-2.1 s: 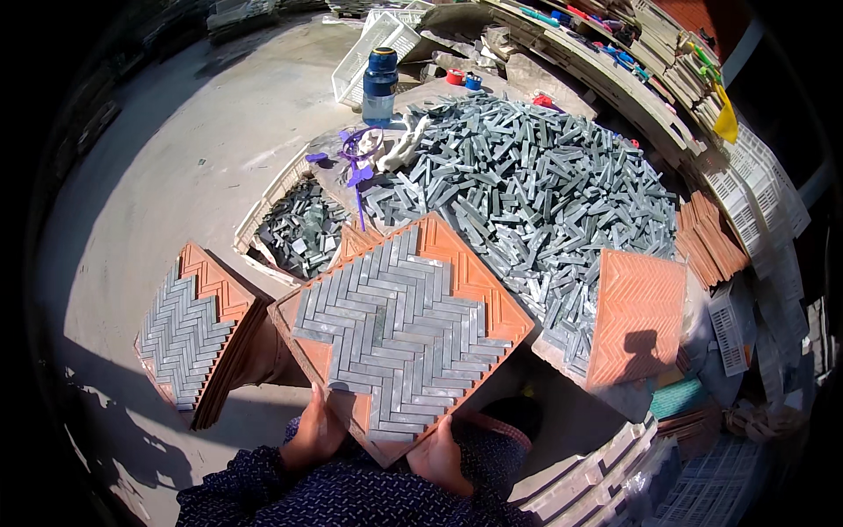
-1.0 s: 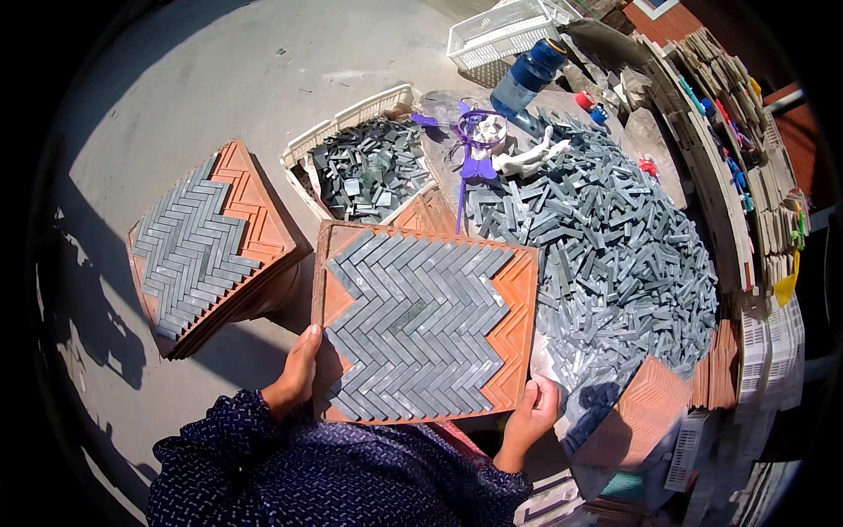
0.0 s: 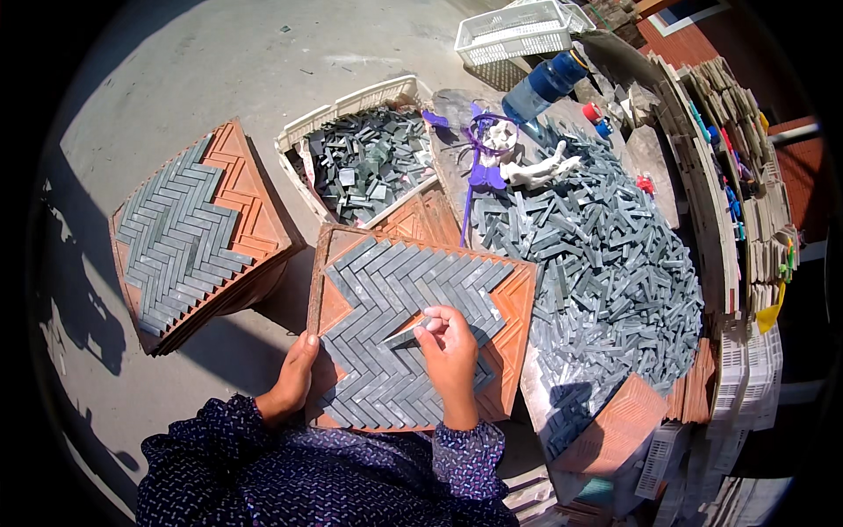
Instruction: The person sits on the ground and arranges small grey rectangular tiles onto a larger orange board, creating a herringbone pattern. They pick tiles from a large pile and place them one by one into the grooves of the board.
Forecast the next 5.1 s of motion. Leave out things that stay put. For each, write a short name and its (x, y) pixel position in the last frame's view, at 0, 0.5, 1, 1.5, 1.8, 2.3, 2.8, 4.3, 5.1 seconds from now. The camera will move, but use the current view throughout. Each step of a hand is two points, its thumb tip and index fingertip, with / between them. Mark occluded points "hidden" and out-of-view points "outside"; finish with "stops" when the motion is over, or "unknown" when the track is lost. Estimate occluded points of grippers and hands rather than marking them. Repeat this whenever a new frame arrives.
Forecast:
orange board filled with grey herringbone tiles: (419, 329) (420, 329) (423, 331) (423, 330) (423, 329) (430, 333) (426, 340) (176, 253) (188, 240)
dark green-grey tile: (410, 335) (438, 374) (425, 355) (406, 333) (403, 331) (395, 334) (404, 322) hidden hidden
left hand: (310, 338)/(328, 343) (311, 339)/(329, 340) (310, 335)/(324, 341) (312, 336)/(324, 345) (311, 338)/(325, 344) (311, 337)/(324, 345) (318, 326)/(332, 333) (112, 280)/(136, 265) (124, 259)/(122, 279)
right hand: (417, 330)/(424, 314) (430, 374)/(436, 366) (434, 372)/(442, 364) (426, 329)/(430, 320) (413, 325)/(424, 314) (403, 341)/(413, 323) (518, 400)/(520, 392) (427, 391)/(426, 384) (419, 392)/(418, 387)

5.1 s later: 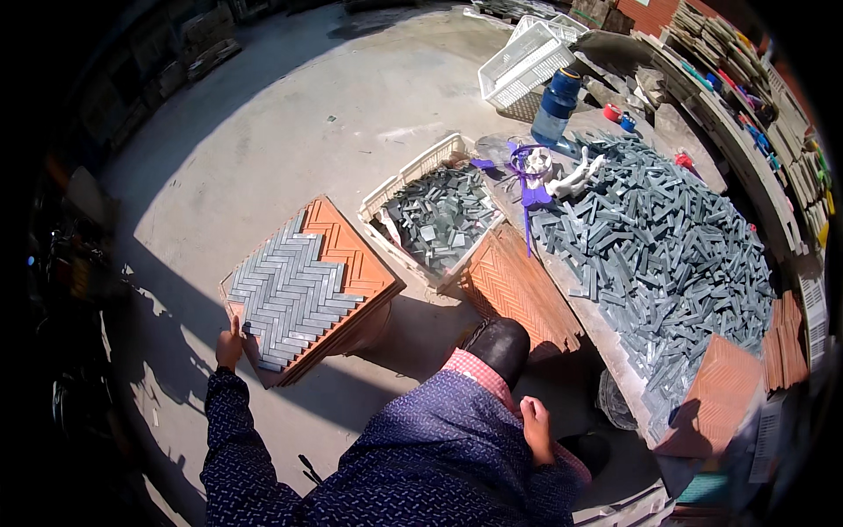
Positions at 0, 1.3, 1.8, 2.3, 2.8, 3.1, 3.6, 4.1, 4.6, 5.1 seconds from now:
orange board filled with grey herringbone tiles: (308, 287) (352, 276) stops
orange grooved board: (713, 398) (714, 398) (709, 391) (713, 413) (581, 436) (572, 421) (609, 402) stops
left hand: (241, 315)/(238, 333) (382, 295)/(390, 254) (424, 372)/(445, 345) (475, 381)/(488, 364) (477, 411)/(488, 399) (479, 398)/(486, 386) (585, 283)/(602, 245) (659, 294)/(669, 263) (669, 265)/(680, 237) (664, 288)/(669, 259)
right hand: (523, 401)/(523, 399) (652, 442)/(648, 440) (668, 428)/(660, 430) (656, 473)/(667, 463) (533, 512)/(551, 492) (534, 499)/(545, 481) (666, 377)/(690, 369) (663, 326)/(683, 322) (673, 274)/(697, 260) (676, 299)/(695, 291)

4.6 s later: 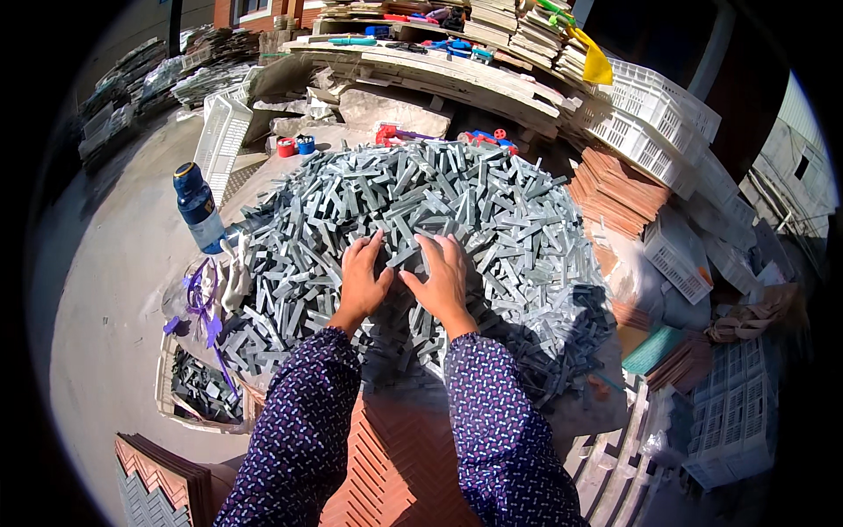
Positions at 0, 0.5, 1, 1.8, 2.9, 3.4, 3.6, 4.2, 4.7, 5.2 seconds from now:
orange grooved board: (406, 468) (406, 468) (406, 468) (406, 468) (409, 489) (402, 454) (397, 449) (399, 457) stops
small grey tile: hidden hidden hidden hidden hidden (438, 484) (438, 484) (438, 484) (432, 486) (430, 500)
left hand: (391, 274)/(383, 235) (406, 299)/(390, 265) (399, 324)/(391, 301) (395, 367)/(392, 344) (333, 513)/(319, 485) (315, 482)/(320, 474) (312, 482)/(313, 474) (361, 463)/(362, 429) (355, 510)/(358, 495) (378, 509)/(384, 487)
right hand: (405, 276)/(421, 239) (429, 295)/(446, 268) (443, 321)/(458, 292) (449, 364)/(464, 334) (481, 520)/(493, 496) (477, 495)/(479, 480) (475, 493)/(482, 479) (435, 449)/(447, 419) (446, 494)/(445, 481) (444, 511)/(446, 501)

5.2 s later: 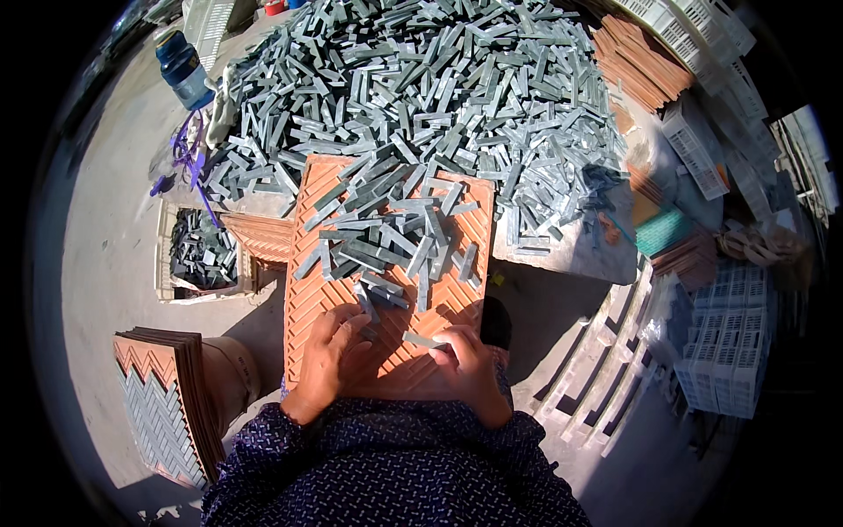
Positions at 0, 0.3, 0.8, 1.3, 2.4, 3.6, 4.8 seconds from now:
small grey tile: (423, 341) (403, 348) (405, 365) (459, 361) (446, 349) (452, 355) (454, 355)
small grey tile: (354, 325) (354, 325) (354, 325) (362, 327) (419, 361) (427, 359) (431, 344)
left hand: (363, 345)/(369, 314) (393, 363)/(397, 327) (395, 364)/(398, 349) (340, 331)/(348, 311) (400, 376)/(399, 362) (411, 377)/(409, 360) (419, 363)/(414, 343)
right hand: (435, 349)/(438, 337) (415, 355)/(406, 355) (420, 371)/(421, 355) (464, 371)/(472, 360) (437, 373)/(442, 358) (467, 361)/(469, 353) (482, 324)/(484, 319)

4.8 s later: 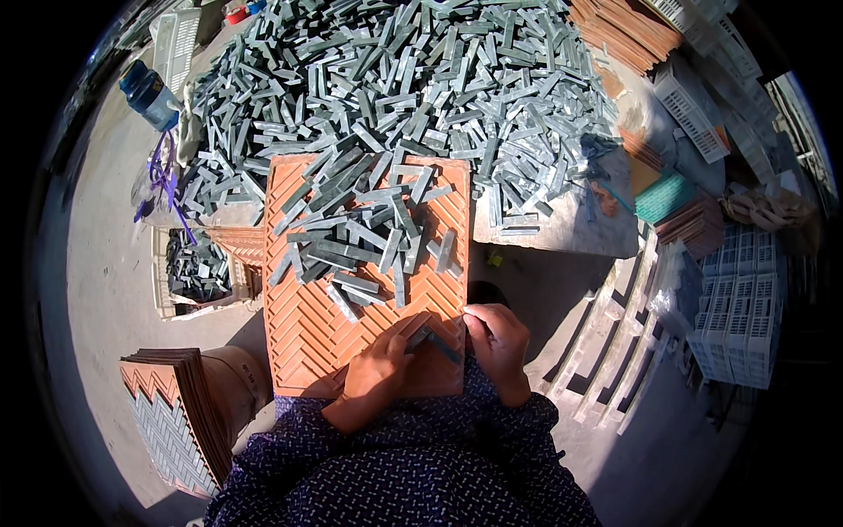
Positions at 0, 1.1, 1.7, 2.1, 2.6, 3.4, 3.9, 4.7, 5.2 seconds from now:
small grey tile: (445, 250) (449, 337) (450, 336) hidden hidden hidden hidden hidden hidden
small grey tile: (444, 260) (444, 260) (444, 260) (446, 263) (449, 326) (441, 322) (435, 316) hidden hidden
left hand: (410, 359)/(402, 339) (409, 360)/(406, 332) (390, 338)/(384, 326) (400, 301)/(390, 286) (373, 308)/(376, 286) (380, 359)/(380, 342) (393, 350)/(391, 334) (394, 345)/(393, 332) (399, 340)/(401, 327)
right hand: (469, 314)/(471, 309) (451, 346)/(460, 338) (446, 336)/(454, 325) (448, 273)/(455, 261) (448, 332)/(454, 320) (456, 331)/(456, 321) (451, 322)/(452, 318) (422, 322)/(415, 314) (428, 287)/(444, 274)

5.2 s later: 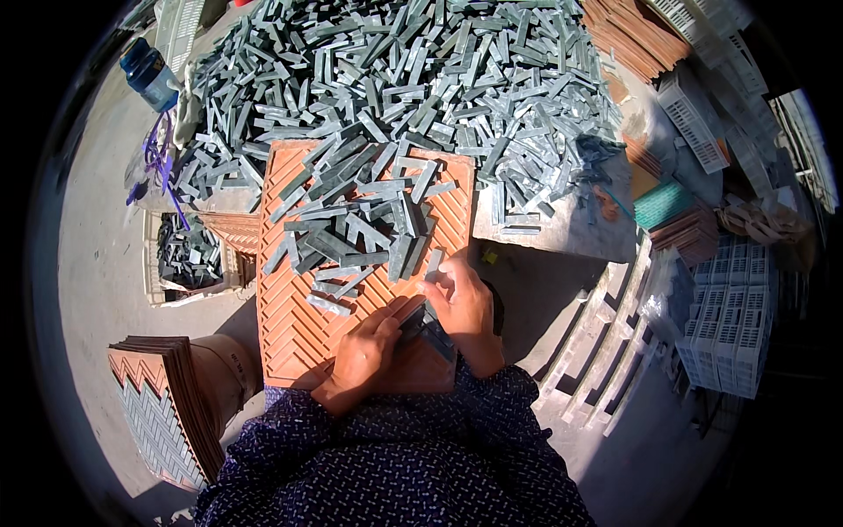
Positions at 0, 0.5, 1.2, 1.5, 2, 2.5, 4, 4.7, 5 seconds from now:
small grey tile: (432, 267) (446, 341) (444, 366) (442, 364) (438, 369) (439, 364) hidden hidden hidden
left hand: (394, 335)/(397, 322) (394, 332)/(398, 321) (364, 332)/(366, 324) (364, 332)/(366, 325) (361, 332)/(364, 324) (362, 332)/(365, 326) (322, 367)/(324, 360) (344, 369)/(346, 361) (386, 382)/(385, 373)
right hand: (427, 283)/(443, 270) (450, 355)/(450, 340) (444, 380)/(451, 366) (444, 375)/(451, 363) (450, 378)/(455, 370) (446, 377)/(453, 375) (453, 337)/(468, 329) (423, 367)/(434, 354) (405, 370)/(421, 356)

